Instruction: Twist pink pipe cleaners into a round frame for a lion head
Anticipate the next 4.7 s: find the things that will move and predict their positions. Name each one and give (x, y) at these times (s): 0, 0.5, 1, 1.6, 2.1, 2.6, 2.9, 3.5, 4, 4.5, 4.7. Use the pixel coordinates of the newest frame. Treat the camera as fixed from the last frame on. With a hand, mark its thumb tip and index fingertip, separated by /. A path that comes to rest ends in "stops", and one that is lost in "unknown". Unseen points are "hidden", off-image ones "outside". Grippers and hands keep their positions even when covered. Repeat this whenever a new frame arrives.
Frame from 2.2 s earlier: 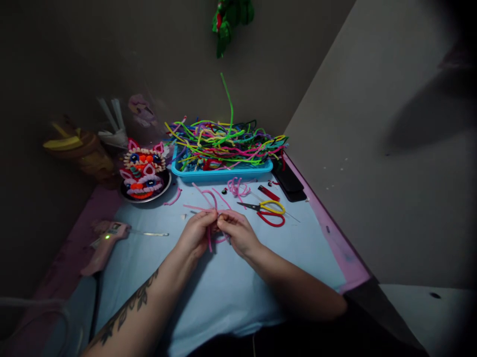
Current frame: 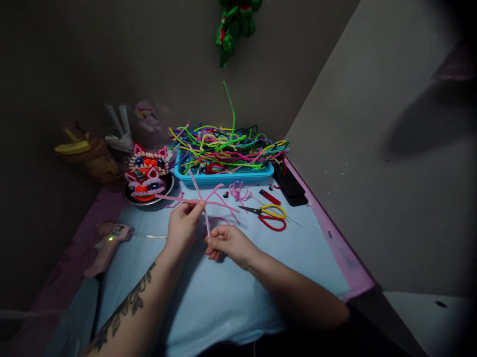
star-shaped bunch of twisted pink pipe cleaners: (204, 202) (225, 222) (232, 218) (220, 229) (218, 227) (219, 228) (219, 228) (218, 229) (233, 211) (234, 209) (238, 205)
left hand: (205, 200)/(203, 206) (229, 226)/(221, 225) (216, 211)/(215, 212) (224, 217)/(222, 223) (222, 217)/(218, 221) (224, 216)/(220, 220) (224, 217)/(219, 221) (225, 220)/(220, 224) (218, 213)/(218, 213) (225, 224)/(219, 221) (220, 220)/(216, 205)
right hand: (205, 241)/(208, 245) (225, 225)/(227, 221) (229, 217)/(236, 223) (217, 232)/(223, 234) (219, 229)/(223, 231) (219, 230)/(223, 232) (218, 230)/(223, 232) (217, 232)/(223, 235) (232, 211)/(233, 214) (234, 208)/(237, 213) (238, 204)/(242, 209)

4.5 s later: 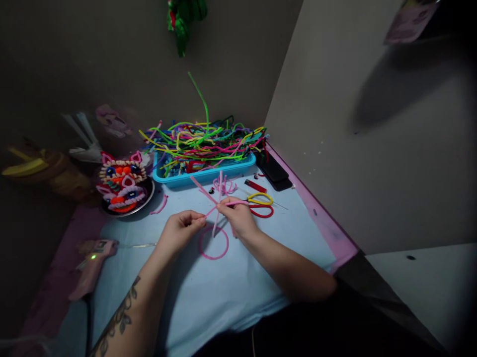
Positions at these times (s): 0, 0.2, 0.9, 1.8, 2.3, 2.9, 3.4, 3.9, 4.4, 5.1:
star-shaped bunch of twisted pink pipe cleaners: (218, 205) (221, 201) (218, 211) (196, 211) (192, 215) (210, 204) (209, 208) (202, 213) (192, 213) (186, 208)
left hand: (210, 222)/(205, 221) (203, 219)/(199, 205) (186, 213)/(216, 215) (197, 212)/(189, 209) (193, 215)/(184, 206) (185, 211)/(180, 209) (204, 217)/(201, 211) (204, 215)/(203, 217) (193, 211)/(193, 215) (186, 209)/(185, 214)
right hand: (217, 205)/(222, 208) (221, 200)/(226, 205) (226, 214)/(220, 215) (213, 216)/(212, 218) (224, 214)/(221, 211) (216, 206)/(215, 211) (214, 209)/(212, 212) (208, 217)/(205, 219) (211, 218)/(211, 221) (226, 204)/(223, 188)

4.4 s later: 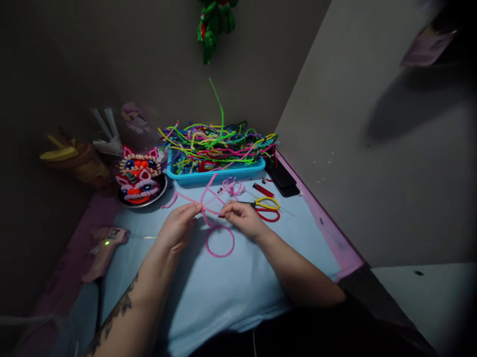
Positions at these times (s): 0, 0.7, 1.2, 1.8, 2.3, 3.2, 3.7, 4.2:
star-shaped bunch of twisted pink pipe cleaners: (204, 207) (199, 202) (220, 197) (212, 209) (212, 209) (212, 211) (205, 206) (204, 204)
left hand: (205, 206)/(205, 210) (199, 203)/(196, 208) (193, 199)/(187, 194) (215, 210)/(213, 213) (216, 211)/(213, 216) (214, 213)/(211, 218) (205, 207)/(201, 213) (201, 205)/(197, 212)
right hand: (222, 214)/(221, 217) (237, 202)/(234, 187) (230, 201)/(226, 204) (218, 211)/(215, 214) (216, 215)/(216, 218) (215, 219)/(215, 219) (224, 214)/(223, 215) (227, 215)/(224, 213)

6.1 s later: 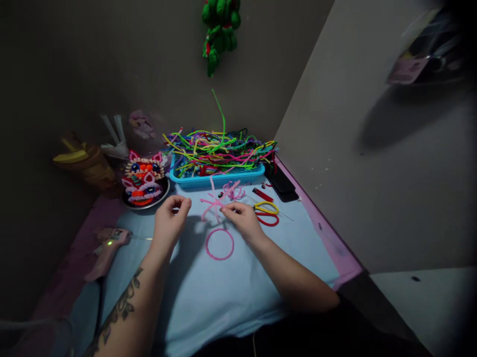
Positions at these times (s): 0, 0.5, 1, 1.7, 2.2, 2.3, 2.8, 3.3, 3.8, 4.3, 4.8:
star-shaped bunch of twisted pink pipe cleaners: (216, 204) (213, 213) (212, 216) (204, 212) (202, 211) (200, 210) (208, 218) (218, 207) (213, 211) (207, 212) (204, 214)
right hand: (221, 210)/(221, 213) (215, 217)/(216, 218) (213, 220)/(215, 221) (215, 227)/(215, 226) (216, 228)/(215, 228) (221, 221)/(217, 219) (214, 221)/(212, 222) (223, 210)/(222, 215) (216, 217)/(215, 221) (215, 222)/(216, 224) (219, 224)/(219, 225)

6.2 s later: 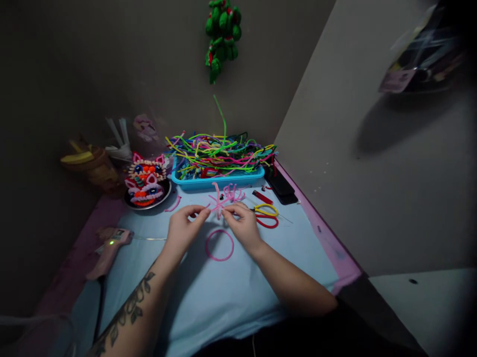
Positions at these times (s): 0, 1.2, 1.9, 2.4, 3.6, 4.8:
star-shaped bunch of twisted pink pipe cleaners: (218, 204) (206, 213) (209, 205) (213, 205) (219, 215) (225, 206)
left hand: (208, 210)/(206, 212) (202, 208)/(198, 214) (206, 208)/(203, 214) (210, 210)/(208, 213) (214, 217)/(217, 210) (217, 216)/(217, 214)
right hand: (224, 211)/(221, 215) (223, 220)/(222, 221) (224, 215)/(220, 212) (224, 215)/(220, 213) (220, 216)/(221, 220) (229, 207)/(228, 208)

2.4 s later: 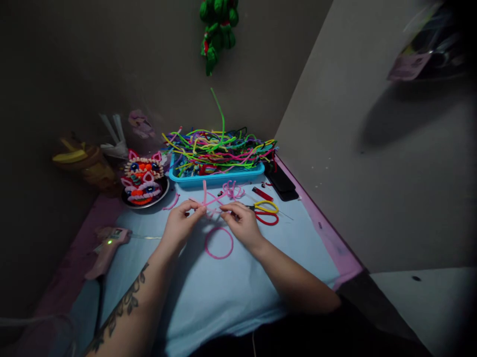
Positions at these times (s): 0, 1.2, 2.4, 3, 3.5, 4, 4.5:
star-shaped bunch of twisted pink pipe cleaners: (211, 203) (217, 214) (224, 204) (223, 212) (225, 213) (218, 222) (217, 225)
left hand: (208, 208)/(206, 212) (213, 216)/(216, 208) (215, 215)/(215, 212) (204, 209)/(205, 204) (201, 207)/(204, 200) (204, 209)/(206, 207) (202, 207)/(206, 206)
right hand: (222, 213)/(218, 212) (219, 215)/(219, 218) (227, 205)/(226, 206) (223, 213)/(228, 217) (225, 211)/(230, 216) (217, 224)/(222, 226) (216, 227)/(222, 229)

